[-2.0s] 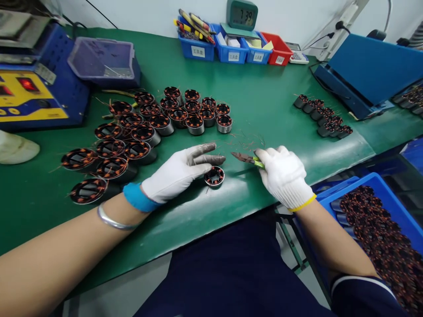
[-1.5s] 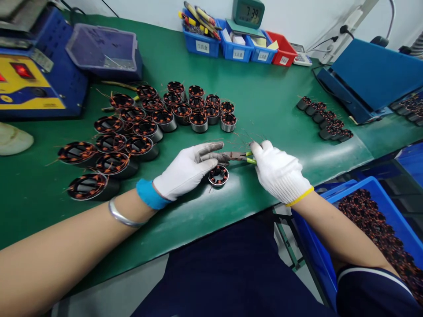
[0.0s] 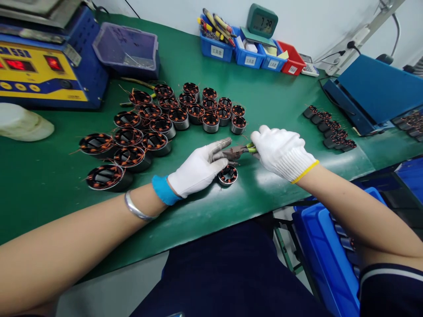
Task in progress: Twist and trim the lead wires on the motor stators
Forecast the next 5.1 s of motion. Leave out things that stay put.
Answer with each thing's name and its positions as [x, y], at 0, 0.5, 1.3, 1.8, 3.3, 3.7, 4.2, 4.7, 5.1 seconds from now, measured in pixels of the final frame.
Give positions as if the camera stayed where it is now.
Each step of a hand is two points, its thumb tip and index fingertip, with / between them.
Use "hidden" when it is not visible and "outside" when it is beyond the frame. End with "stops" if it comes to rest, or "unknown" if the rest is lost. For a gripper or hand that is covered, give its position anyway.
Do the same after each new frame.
green-handled cutting pliers: [246, 150] [239, 150] [272, 170] [281, 167] stops
copper-wound motor stator: [228, 175] [228, 175] [226, 174] [296, 142] [329, 144] stops
copper-wound motor stator: [239, 125] [239, 125] [239, 125] [239, 125] [239, 125] [231, 181] [230, 185] [226, 183] [226, 182]
left hand: [233, 161]/[230, 140] [231, 161]/[229, 138] [208, 139]/[205, 115] [215, 156]/[219, 124] [216, 144]/[210, 123] [243, 205]/[233, 150] [233, 202]/[232, 150] [242, 192]/[223, 144] [239, 189]/[224, 143]
right hand: [255, 146]/[260, 144] [256, 138]/[255, 139] [258, 181]/[268, 152] [295, 145]/[296, 144] [237, 135]/[239, 123] [232, 194]/[232, 180] [239, 188]/[237, 182] [249, 178]/[251, 179] [249, 174]/[251, 176]

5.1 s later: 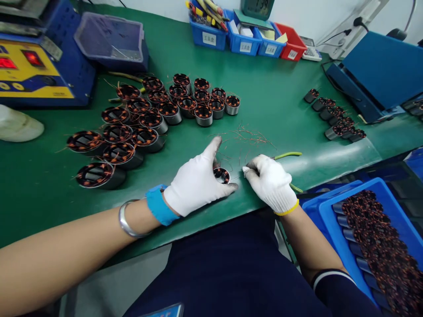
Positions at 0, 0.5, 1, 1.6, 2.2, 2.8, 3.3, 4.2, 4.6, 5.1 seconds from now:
copper-wound motor stator: [221, 177] [221, 177] [223, 178] [220, 179] [224, 184] [225, 187] [226, 184] [244, 186] [239, 198] [235, 201]
left hand: [235, 183]/[217, 136] [233, 183]/[218, 137] [235, 183]/[222, 137] [230, 190]/[231, 164] [229, 185]/[233, 182] [230, 185]/[233, 185] [230, 185]/[232, 184] [235, 218]/[240, 197] [238, 183]/[237, 197] [241, 178]/[233, 205]
right hand: [245, 167]/[247, 170] [235, 166]/[236, 169] [240, 176]/[242, 183] [230, 191]/[231, 170] [251, 187]/[251, 187] [263, 173]/[258, 156] [229, 191]/[237, 191] [258, 197]/[253, 200] [255, 198]/[253, 201] [251, 200]/[251, 204]

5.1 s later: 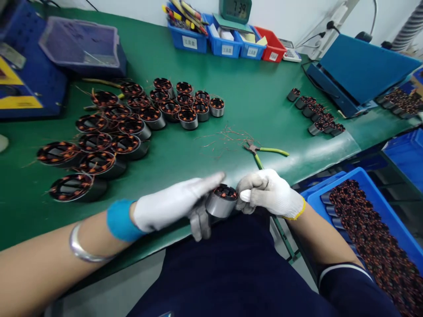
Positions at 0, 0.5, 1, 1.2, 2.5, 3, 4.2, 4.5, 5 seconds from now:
green-handled cutting pliers: [260, 152] [260, 152] [260, 152] [260, 152] [259, 156] [264, 147] [234, 177] [247, 167] [261, 160]
copper-wound motor stator: [222, 200] [222, 187] [222, 189] [222, 193] [202, 175] [201, 169] [205, 167] [202, 177] [221, 176]
left hand: [226, 177]/[221, 204] [229, 192]/[231, 180] [224, 195]/[230, 177] [229, 203]/[232, 184] [215, 179]/[213, 171] [212, 168]/[211, 173] [214, 165]/[217, 166] [215, 183]/[199, 173] [218, 183]/[220, 165]
right hand: [238, 197]/[239, 201] [236, 192]/[238, 196] [235, 190]/[235, 192] [239, 195]/[236, 174] [266, 181]/[272, 146] [267, 160]/[267, 139] [240, 197]/[226, 177] [249, 181]/[250, 158] [223, 179]/[221, 160]

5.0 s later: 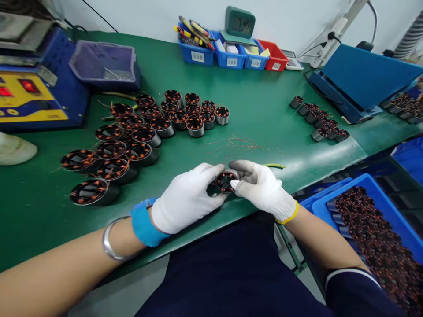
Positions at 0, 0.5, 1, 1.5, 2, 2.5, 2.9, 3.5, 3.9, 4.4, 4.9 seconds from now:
copper-wound motor stator: [226, 182] [236, 181] [236, 185] [236, 180] [236, 179] [234, 185] [230, 189] [235, 184] [226, 183] [221, 194] [221, 194]
left hand: [223, 189]/[225, 171] [223, 184]/[218, 174] [226, 179]/[215, 188] [233, 180]/[218, 183] [227, 186]/[218, 192] [215, 162]/[203, 176] [217, 164]/[205, 175] [194, 138]/[187, 152] [228, 178]/[226, 179] [229, 179]/[225, 182] [228, 173]/[219, 156]
right hand: [228, 185]/[226, 166] [239, 180]/[237, 165] [238, 186]/[236, 169] [243, 179]/[239, 165] [241, 178]/[239, 164] [236, 187]/[236, 168] [233, 194]/[232, 173] [239, 184]/[239, 169] [217, 212]/[224, 175] [212, 208]/[225, 187] [214, 208]/[224, 188]

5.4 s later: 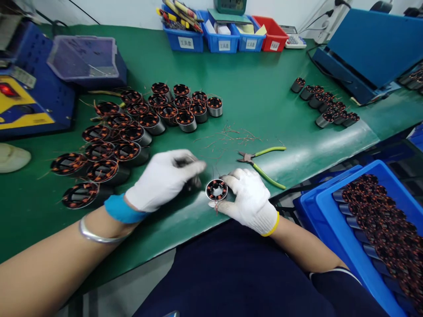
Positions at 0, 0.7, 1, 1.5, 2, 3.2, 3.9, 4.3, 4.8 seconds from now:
green-handled cutting pliers: [258, 162] [261, 163] [260, 163] [257, 159] [214, 202] [242, 170] [240, 164] [233, 162] [244, 156]
copper-wound motor stator: [217, 190] [218, 191] [215, 182] [215, 183] [215, 183] [209, 189] stops
left hand: [205, 161]/[196, 170] [228, 172]/[220, 155] [216, 157]/[203, 136] [221, 166]/[208, 144] [184, 131]/[170, 115] [221, 172]/[216, 153] [218, 172]/[215, 153] [215, 171]/[214, 152] [206, 163]/[200, 143]
right hand: [208, 206]/[220, 184] [278, 180]/[273, 152] [271, 175]/[276, 162] [264, 167]/[260, 153] [224, 205]/[215, 181] [257, 175]/[255, 158] [255, 168]/[258, 156] [245, 165]/[251, 156] [247, 164]/[258, 155]

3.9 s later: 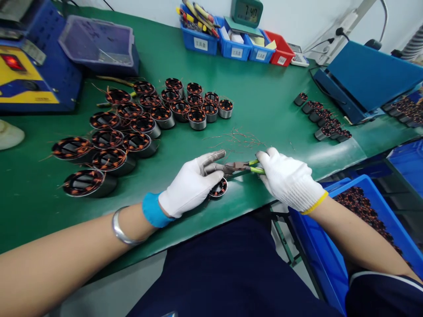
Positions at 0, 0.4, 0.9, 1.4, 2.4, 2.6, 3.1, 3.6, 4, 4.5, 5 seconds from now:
green-handled cutting pliers: [247, 166] [241, 164] [251, 159] [263, 171] [271, 160] [283, 155] [279, 149] stops
copper-wound motor stator: [217, 188] [216, 187] [216, 187] [210, 189] [325, 136] stops
copper-wound motor stator: [197, 119] [197, 119] [197, 119] [197, 119] [200, 132] [213, 176] [215, 189] [214, 189] [212, 189] [210, 189] [214, 188]
left hand: [230, 172]/[223, 153] [227, 170]/[223, 152] [219, 162]/[211, 143] [200, 141]/[193, 118] [206, 142]/[202, 136] [214, 182]/[211, 172] [227, 191]/[212, 153] [223, 193]/[209, 150] [222, 192]/[203, 143] unknown
right hand: [262, 171]/[264, 161] [253, 168]/[258, 160] [254, 167]/[264, 159] [216, 205]/[213, 191] [256, 177]/[251, 159] [259, 171]/[258, 150] [229, 178]/[230, 180] [224, 173]/[223, 174] [222, 177]/[225, 176] [210, 177]/[210, 178] [242, 185]/[238, 167]

